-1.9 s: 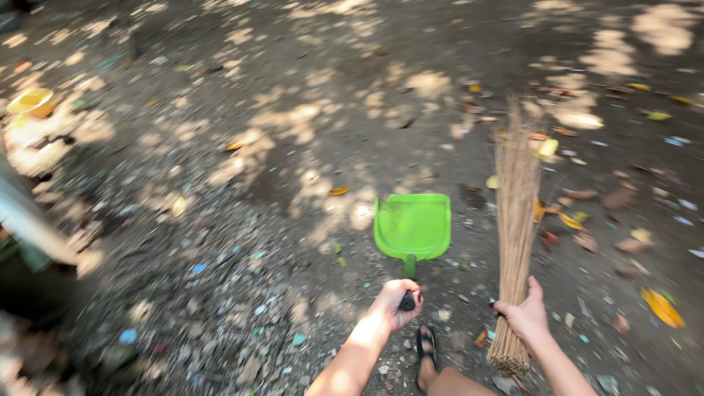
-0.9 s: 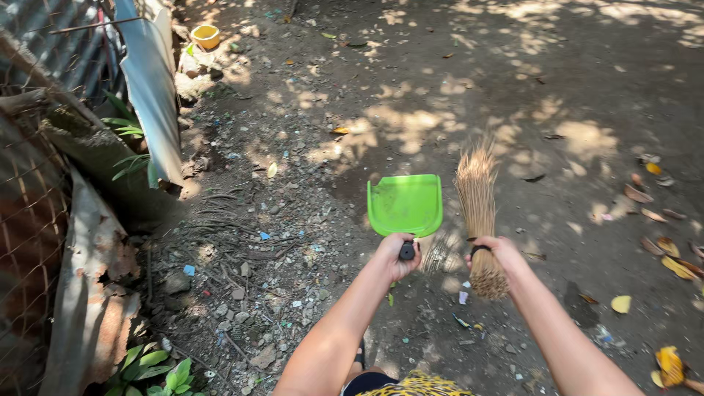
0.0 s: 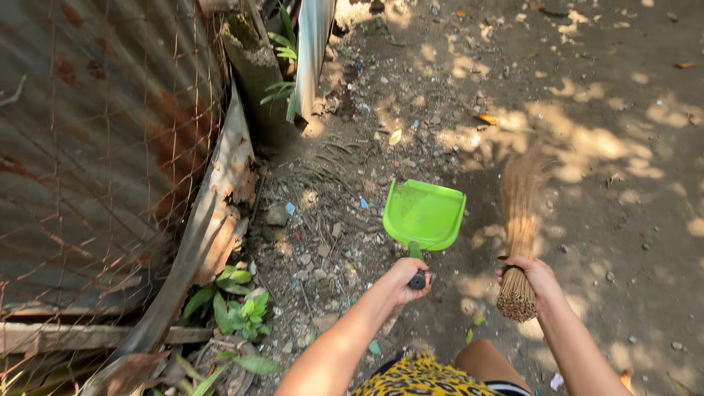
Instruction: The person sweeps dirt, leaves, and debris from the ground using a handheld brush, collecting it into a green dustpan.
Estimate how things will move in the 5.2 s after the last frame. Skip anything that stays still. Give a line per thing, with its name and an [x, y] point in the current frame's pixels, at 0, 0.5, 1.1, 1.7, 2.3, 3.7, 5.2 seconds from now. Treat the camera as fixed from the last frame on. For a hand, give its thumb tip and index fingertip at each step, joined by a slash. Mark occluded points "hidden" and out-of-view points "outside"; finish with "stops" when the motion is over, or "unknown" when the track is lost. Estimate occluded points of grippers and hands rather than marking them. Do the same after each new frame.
green dustpan: [424, 216] [440, 154] [370, 137] [376, 104] [382, 87] [383, 175] [485, 231]
straw hand broom: [520, 234] [518, 170] [451, 143] [453, 138] [475, 136] [525, 275] outside
pale yellow leaf: [395, 137] [395, 137] [395, 137] [395, 137] [550, 49] [551, 122] [551, 122]
left hand: [426, 265]/[426, 270] [438, 195]/[439, 200] [385, 179]/[386, 182] [378, 144]/[383, 148] [384, 145]/[388, 149] [385, 248]/[388, 252] [458, 322]/[463, 325]
right hand: [510, 261]/[507, 261] [527, 174]/[518, 184] [471, 167]/[472, 158] [456, 166]/[463, 164] [461, 172]/[464, 166] [513, 319]/[509, 315] outside

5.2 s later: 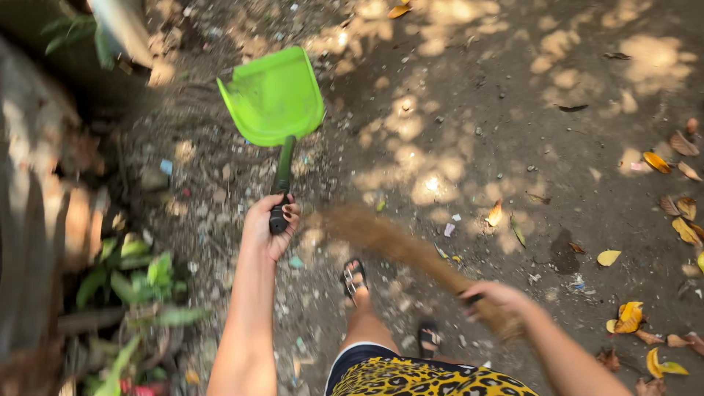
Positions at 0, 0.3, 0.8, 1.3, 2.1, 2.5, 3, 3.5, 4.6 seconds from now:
green dustpan: [273, 99] [265, 176] [259, 221] [258, 250] [290, 278] [278, 278] [302, 283] [351, 281] [402, 263]
straw hand broom: [418, 255] [582, 253] [406, 331] [424, 347] [427, 302] [424, 283] [574, 353] [462, 387] [619, 374]
left hand: [279, 196]/[287, 197] [299, 273]/[302, 270] [280, 321]/[287, 319] [287, 342]/[292, 339] [303, 362]/[306, 362] [300, 358]/[305, 359] [316, 355]/[321, 355] [358, 336]/[359, 334] [404, 330]/[406, 332]
right hand: [464, 294]/[459, 294] [561, 304]/[558, 303] [456, 381]/[446, 375] outside [437, 332]/[433, 337] [420, 353]/[421, 341] [545, 374]/[541, 376] outside outside

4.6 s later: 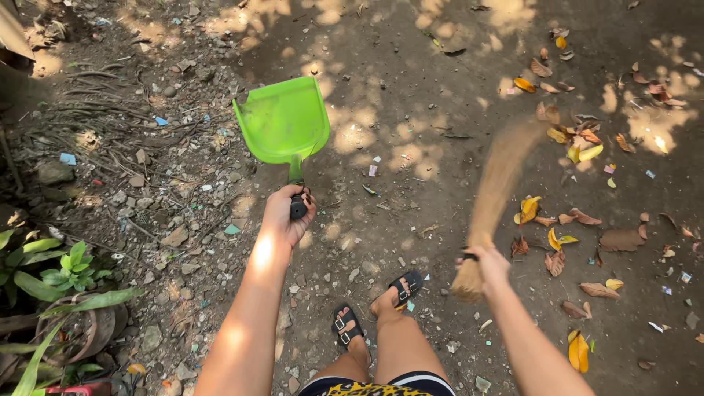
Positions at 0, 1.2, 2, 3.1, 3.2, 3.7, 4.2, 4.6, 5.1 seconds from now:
green dustpan: [283, 121] [261, 7] outside outside outside outside outside outside outside
straw hand broom: [493, 204] [394, 98] [450, 58] outside outside outside outside outside outside
left hand: [301, 186]/[304, 189] [286, 73]/[289, 76] [252, 4]/[254, 8] outside outside outside outside outside outside
right hand: [469, 250]/[471, 247] [395, 139]/[391, 143] [417, 89]/[418, 91] outside outside outside outside outside outside

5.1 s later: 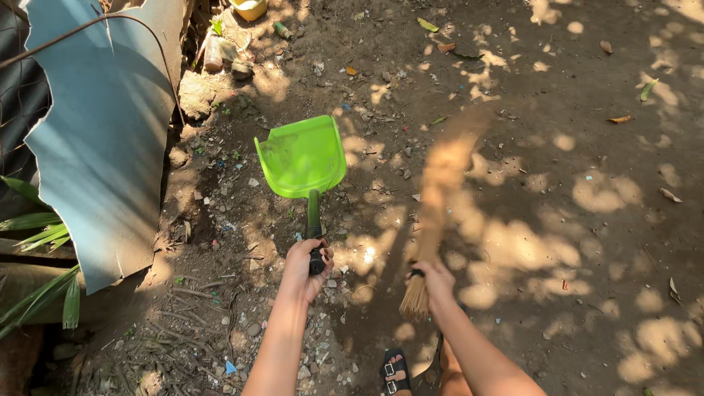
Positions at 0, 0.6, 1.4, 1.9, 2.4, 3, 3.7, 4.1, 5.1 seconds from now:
green dustpan: [300, 157] [333, 124] [321, 44] [277, 30] [258, 41] [266, 21] [205, 27] [196, 25] [195, 22]
straw hand broom: [433, 215] [531, 180] [498, 117] [349, 64] [368, 57] [390, 4] [280, 22] [283, 19] [269, 17]
small brown leaf: [445, 47] [445, 47] [445, 47] [445, 47] [445, 47] outside hidden hidden hidden
left hand: [319, 241]/[321, 242] [355, 193]/[356, 196] [340, 87]/[342, 89] [302, 73]/[304, 76] [288, 76]/[291, 79] [294, 58]/[298, 60] [239, 65]/[241, 65] [232, 61]/[235, 62] [224, 57]/[228, 58]
right hand: [417, 264]/[422, 257] [505, 197]/[502, 199] [461, 112]/[459, 114] [362, 95]/[363, 95] [358, 92]/[369, 88] [370, 37]/[377, 36] [279, 55]/[288, 50] [277, 48]/[295, 45] [269, 45]/[283, 42]

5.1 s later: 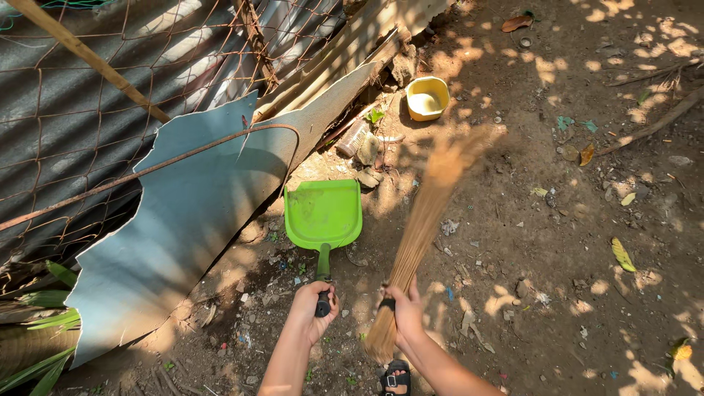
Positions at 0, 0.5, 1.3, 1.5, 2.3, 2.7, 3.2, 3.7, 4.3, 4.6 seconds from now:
green dustpan: [323, 213] [333, 207] [333, 207] [324, 209] [330, 204] [322, 207] [337, 202] [405, 186] [446, 179] [476, 164]
straw hand broom: [418, 236] [459, 225] [407, 203] [443, 207] [397, 220] [394, 235] [434, 244] [455, 240] [514, 225] [530, 222]
left hand: [326, 284]/[329, 288] [339, 277]/[341, 282] [335, 281]/[336, 283] [329, 283]/[329, 285] [334, 278]/[335, 280] [327, 279]/[329, 283] [343, 272]/[344, 276] [390, 249]/[391, 252] [432, 240]/[434, 243] [464, 229]/[465, 232]
right hand: [392, 285]/[414, 269] [425, 268]/[442, 250] [421, 241]/[421, 230] [432, 242]/[427, 241] [399, 264]/[407, 250] [390, 284]/[400, 270] [431, 288]/[441, 279] [455, 282]/[469, 271] [504, 264]/[502, 251] [506, 282]/[518, 270]

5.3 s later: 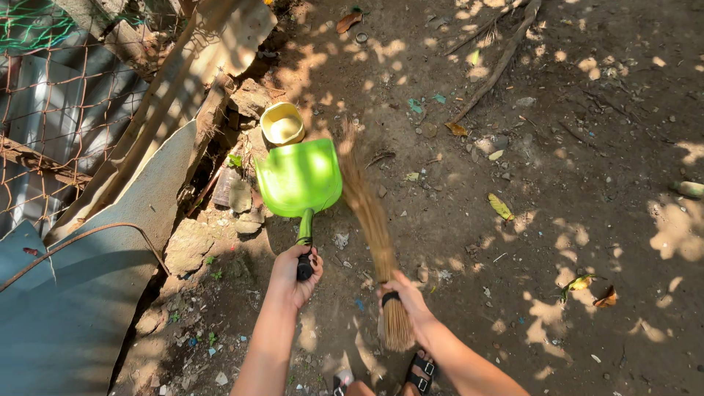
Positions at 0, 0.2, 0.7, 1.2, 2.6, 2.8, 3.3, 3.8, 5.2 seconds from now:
green dustpan: [299, 178] [298, 178] [314, 167] [322, 165] [333, 119] [322, 127] [322, 108] [312, 83] [416, 88]
straw hand broom: [374, 236] [416, 225] [447, 205] [448, 210] [464, 145] [421, 155] [425, 125] [318, 14] [412, 48]
large reddish-brown leaf: [349, 21] [349, 21] [349, 21] [349, 21] [349, 21] [349, 21] [349, 21] [347, 2] [504, 96]
left hand: [307, 247]/[311, 249] [307, 249]/[311, 252] [323, 228]/[325, 231] [333, 222]/[333, 225] [340, 188]/[342, 191] [334, 189]/[336, 192] [336, 162]/[338, 164] [316, 144]/[313, 143] [392, 138]/[394, 143]
right hand: [387, 291]/[398, 271] [396, 278]/[403, 259] [439, 245]/[451, 229] [444, 244]/[445, 240] [417, 176]/[423, 174] [409, 198]/[418, 188] [396, 153]/[406, 152] [317, 38]/[319, 37] [380, 69]/[400, 72]

